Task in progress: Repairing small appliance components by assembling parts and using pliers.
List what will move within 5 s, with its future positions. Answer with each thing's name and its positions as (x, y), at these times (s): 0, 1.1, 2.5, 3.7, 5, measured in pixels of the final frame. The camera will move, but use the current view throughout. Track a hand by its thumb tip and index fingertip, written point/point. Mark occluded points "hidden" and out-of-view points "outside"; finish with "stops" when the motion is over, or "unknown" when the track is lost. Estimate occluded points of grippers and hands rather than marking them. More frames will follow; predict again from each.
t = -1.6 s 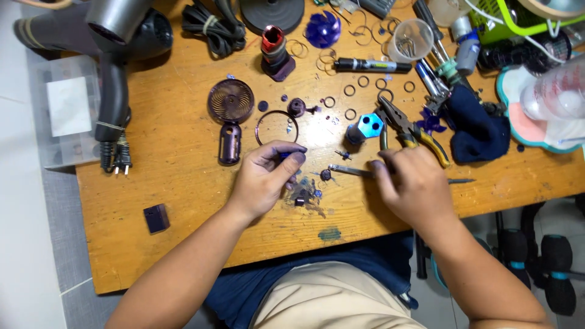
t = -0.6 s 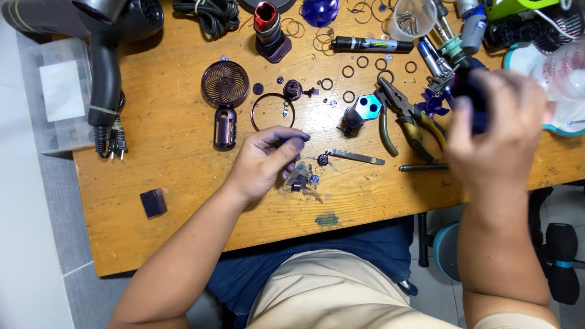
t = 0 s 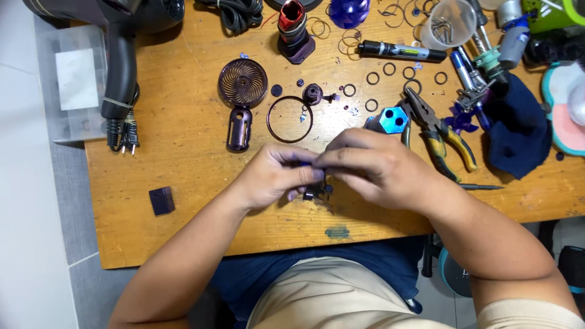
small blue motor housing: (306, 165) (283, 141) (300, 147) (282, 125) (279, 117)
gray precision screwdriver: (466, 186) hidden (474, 186) (329, 134) (330, 136)
left hand: (321, 177)/(328, 163) (297, 143)/(302, 140) (316, 152)/(318, 147) (284, 130)/(287, 118) (270, 120)/(291, 97)
right hand: (328, 174)/(316, 162) (375, 119)/(376, 119) (445, 199)/(452, 178) (372, 153)/(365, 139) (359, 151)/(352, 134)

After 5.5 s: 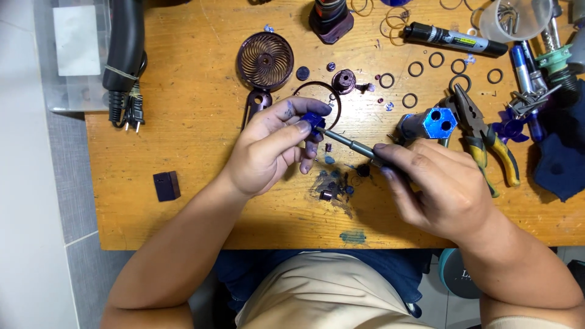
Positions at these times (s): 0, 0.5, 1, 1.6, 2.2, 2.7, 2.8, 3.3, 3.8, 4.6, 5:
small blue motor housing: (313, 122) (321, 128) (319, 154) (336, 181) (332, 167) (333, 162) (334, 163) (335, 161) (333, 160) (335, 163) (331, 157)
gray precision screwdriver: (375, 155) (376, 160) (390, 165) (387, 180) (378, 174) (374, 173) (377, 176) (371, 178) (370, 177) (369, 178) (383, 176)
left hand: (307, 128)/(324, 109) (322, 141)/(332, 116) (326, 170)/(330, 140) (342, 193)/(345, 164) (341, 178)/(344, 154) (339, 175)/(343, 150) (339, 174)/(345, 151) (341, 174)/(349, 152) (339, 172)/(347, 152) (339, 175)/(348, 154) (337, 168)/(344, 147)
right hand: (387, 168)/(379, 150) (387, 169)/(379, 150) (398, 175)/(388, 153) (380, 187)/(379, 167) (381, 177)/(381, 168) (377, 174)/(374, 164) (376, 182)/(374, 179) (374, 186)/(374, 192) (371, 181)/(373, 187) (373, 182)/(373, 191) (372, 176)/(364, 168)

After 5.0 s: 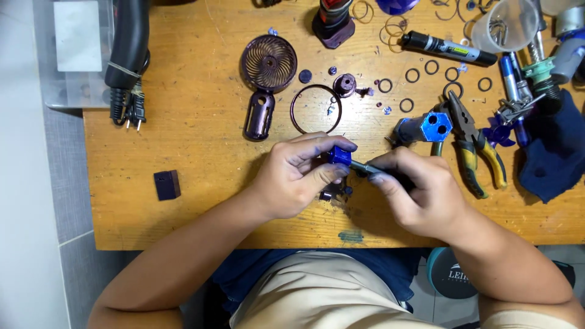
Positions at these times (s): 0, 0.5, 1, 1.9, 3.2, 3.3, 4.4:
small blue motor housing: (340, 156) (361, 187) (451, 137) (462, 121) hidden hidden hidden
gray precision screwdriver: (388, 175) (447, 212) (567, 141) (520, 130) (489, 117) (487, 118) hidden
yellow-handled needle-nose pliers: (470, 137) (470, 137) (470, 137) hidden (499, 143) (529, 139) outside
left hand: (345, 167)/(353, 147) (363, 204)/(373, 178) (451, 152)/(472, 126) (450, 134)/(494, 101) (455, 131)/(486, 114) (453, 131)/(486, 113) (450, 133)/(478, 138)
right hand: (378, 175)/(369, 167) (459, 226)/(476, 207) (542, 131)/(547, 122) (485, 132)/(499, 119) (494, 180)/(522, 145) (521, 182)/(544, 145) (582, 203)/outside

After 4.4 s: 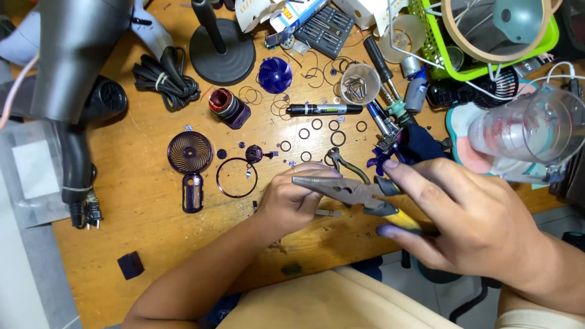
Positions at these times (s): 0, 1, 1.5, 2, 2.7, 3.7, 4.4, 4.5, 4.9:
yellow-handled needle-nose pliers: (370, 197) (386, 194) (374, 199) (354, 200) (364, 189) (360, 196) (352, 193) (356, 191) (360, 198)
left hand: (317, 185)/(337, 185) (326, 182)/(337, 181) (328, 184)/(337, 177) (315, 189)/(339, 189) (323, 184)/(338, 172) (320, 186)/(324, 191) (325, 185)/(331, 181) (325, 186)/(329, 182) (322, 187)/(335, 186)
right hand: (384, 231)/(392, 164) (397, 223)/(411, 155) (388, 228)/(405, 163) (375, 229)/(375, 173) (382, 222)/(390, 158) (376, 224)/(385, 163) (371, 218)/(372, 164) (377, 218)/(378, 163) (382, 222)/(382, 171)

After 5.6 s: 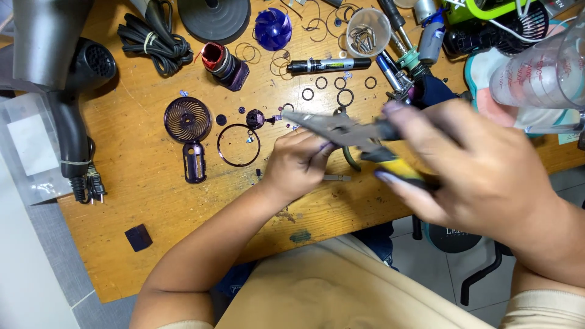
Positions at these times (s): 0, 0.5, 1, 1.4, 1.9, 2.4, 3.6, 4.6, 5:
small blue motor housing: hidden hidden hidden hidden (304, 131) (280, 169) (315, 171) (283, 222) (246, 187)
gray precision screwdriver: hidden hidden hidden (335, 139) (261, 83) (239, 140) (214, 199) (191, 228) (191, 228)
yellow-handled needle-nose pliers: (368, 140) (390, 167) (396, 150) (406, 152) (393, 160) hidden (404, 158) stops
left hand: (327, 145)/(337, 145) (320, 144)/(343, 135) (327, 145)/(341, 134) (333, 144)/(341, 128) (278, 107)/(291, 95) (250, 145)/(268, 137) (233, 191)/(238, 188) (285, 235)/(274, 215) (250, 196)/(248, 177)
right hand: (388, 175)/(394, 105) (400, 193)/(424, 126) (407, 189)/(425, 116) (404, 177)/(423, 144) (386, 186)/(412, 153) (297, 205)/(312, 170) (323, 186)/(310, 165) (288, 224)/(281, 211) (313, 194)/(307, 175)

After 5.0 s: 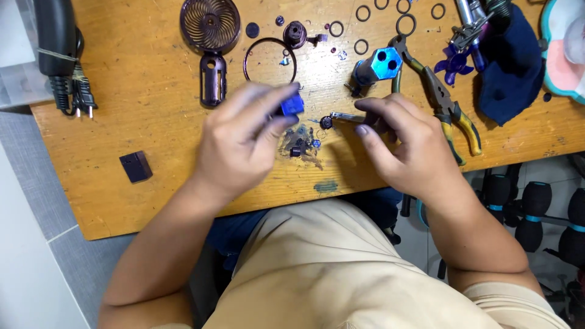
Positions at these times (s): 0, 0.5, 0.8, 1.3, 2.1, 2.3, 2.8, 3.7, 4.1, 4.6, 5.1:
small blue motor housing: (292, 104) (259, 47) (261, 51) (293, 71) (282, 69) (279, 75) (290, 86) (305, 87) (306, 85) (304, 85) (301, 83)
small motor rotor with shaft: (356, 90) (356, 90) (356, 90) (354, 87) (353, 56) (324, 66) (326, 80) (321, 80) (318, 81) (315, 81) (311, 82)
left hand: (294, 118)/(297, 91) (263, 61)/(264, 35) (259, 55)/(266, 43) (295, 84)/(300, 54) (283, 78)/(287, 57) (276, 81)/(279, 61) (292, 102)/(288, 74) (302, 99)/(288, 70) (302, 97)/(290, 70) (301, 97)/(295, 70) (302, 97)/(300, 66)
right hand: (361, 130)/(357, 107) (320, 140)/(319, 124) (355, 120)/(357, 100) (352, 100)/(360, 82) (343, 68)/(336, 32) (333, 73)/(326, 50) (342, 76)/(340, 67) (324, 80)/(322, 75) (324, 80)/(321, 75) (323, 78)/(318, 85) (332, 81)/(333, 73)

